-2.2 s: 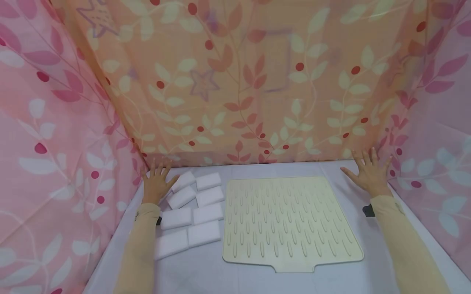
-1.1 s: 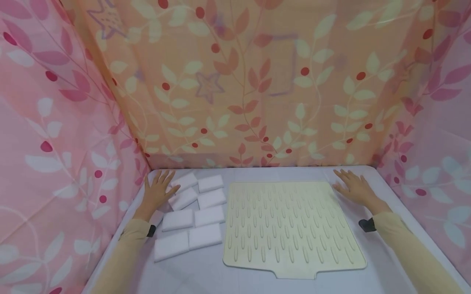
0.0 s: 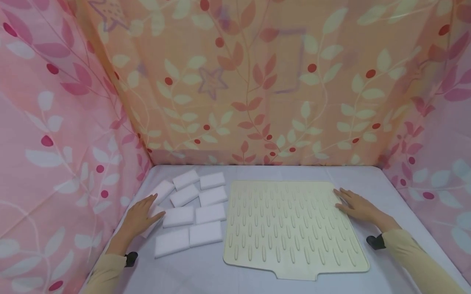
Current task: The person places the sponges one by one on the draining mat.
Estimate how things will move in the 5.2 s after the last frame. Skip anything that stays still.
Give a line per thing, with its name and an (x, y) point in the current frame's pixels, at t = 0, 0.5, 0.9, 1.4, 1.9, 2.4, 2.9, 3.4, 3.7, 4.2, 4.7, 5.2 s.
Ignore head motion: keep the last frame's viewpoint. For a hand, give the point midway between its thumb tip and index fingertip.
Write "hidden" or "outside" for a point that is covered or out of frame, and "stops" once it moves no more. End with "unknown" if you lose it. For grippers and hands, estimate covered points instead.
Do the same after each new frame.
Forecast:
white rectangular sponge: (153, 220) (153, 220) (151, 219) (149, 218) (146, 217) (150, 211) (164, 203) (178, 198) (184, 195) (198, 192) (211, 191) (221, 188)
left hand: (158, 206) (150, 217) (147, 221) (145, 220) (142, 221) (146, 213) (160, 206) (173, 200) (182, 198) (195, 195) (208, 193) (219, 190)

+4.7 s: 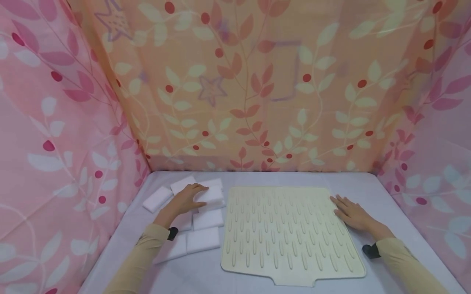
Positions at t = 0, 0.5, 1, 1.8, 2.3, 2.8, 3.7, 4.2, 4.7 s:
white rectangular sponge: (209, 195) (220, 193) (228, 190) (239, 191) (243, 192) stops
left hand: (206, 198) (217, 195) (225, 192) (236, 192) (240, 192) (240, 192) (221, 190) (210, 191) (191, 193)

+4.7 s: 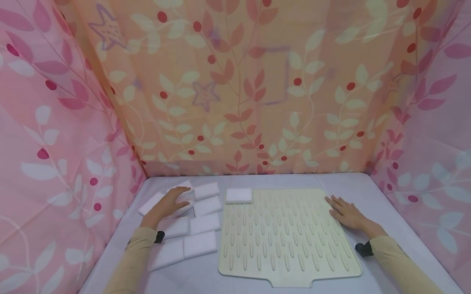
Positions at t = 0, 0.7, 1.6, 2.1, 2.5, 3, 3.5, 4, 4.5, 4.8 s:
white rectangular sponge: (151, 204) (151, 204) (154, 205) (152, 204) (153, 200) (162, 197) (173, 196) (182, 196) (194, 197) (203, 199)
left hand: (187, 197) (160, 203) (148, 209) (145, 209) (146, 206) (156, 202) (166, 201) (177, 201) (189, 202) (198, 203)

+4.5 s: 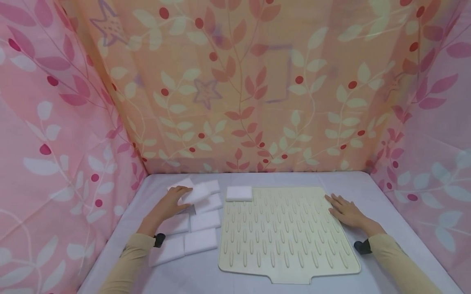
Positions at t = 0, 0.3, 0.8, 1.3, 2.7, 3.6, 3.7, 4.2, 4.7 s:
white rectangular sponge: (194, 194) (204, 197) (216, 200) (230, 204) (238, 208) stops
left hand: (189, 199) (199, 200) (211, 204) (224, 207) (233, 210) (220, 209) (216, 210) (198, 215) (183, 226)

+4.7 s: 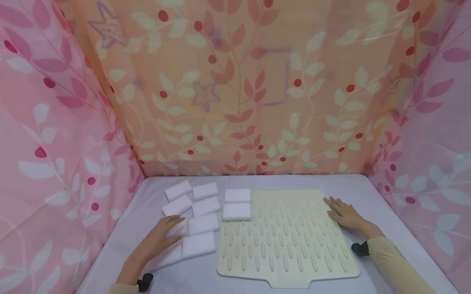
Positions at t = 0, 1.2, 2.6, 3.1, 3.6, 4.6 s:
white rectangular sponge: (168, 256) (165, 252) (164, 243) (187, 234) (211, 231) (236, 231)
left hand: (181, 229) (159, 255) (156, 251) (180, 241) (205, 235) (230, 234)

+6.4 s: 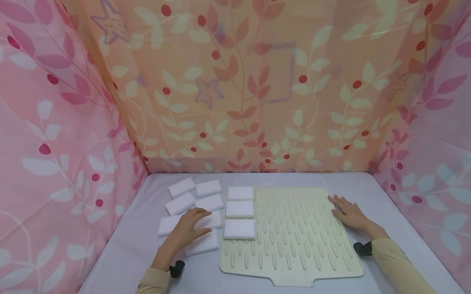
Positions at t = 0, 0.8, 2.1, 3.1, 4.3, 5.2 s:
white rectangular sponge: (169, 225) (169, 225) (174, 225) (177, 223) (211, 230) (235, 245)
left hand: (209, 224) (172, 223) (163, 228) (165, 228) (202, 234) (224, 247)

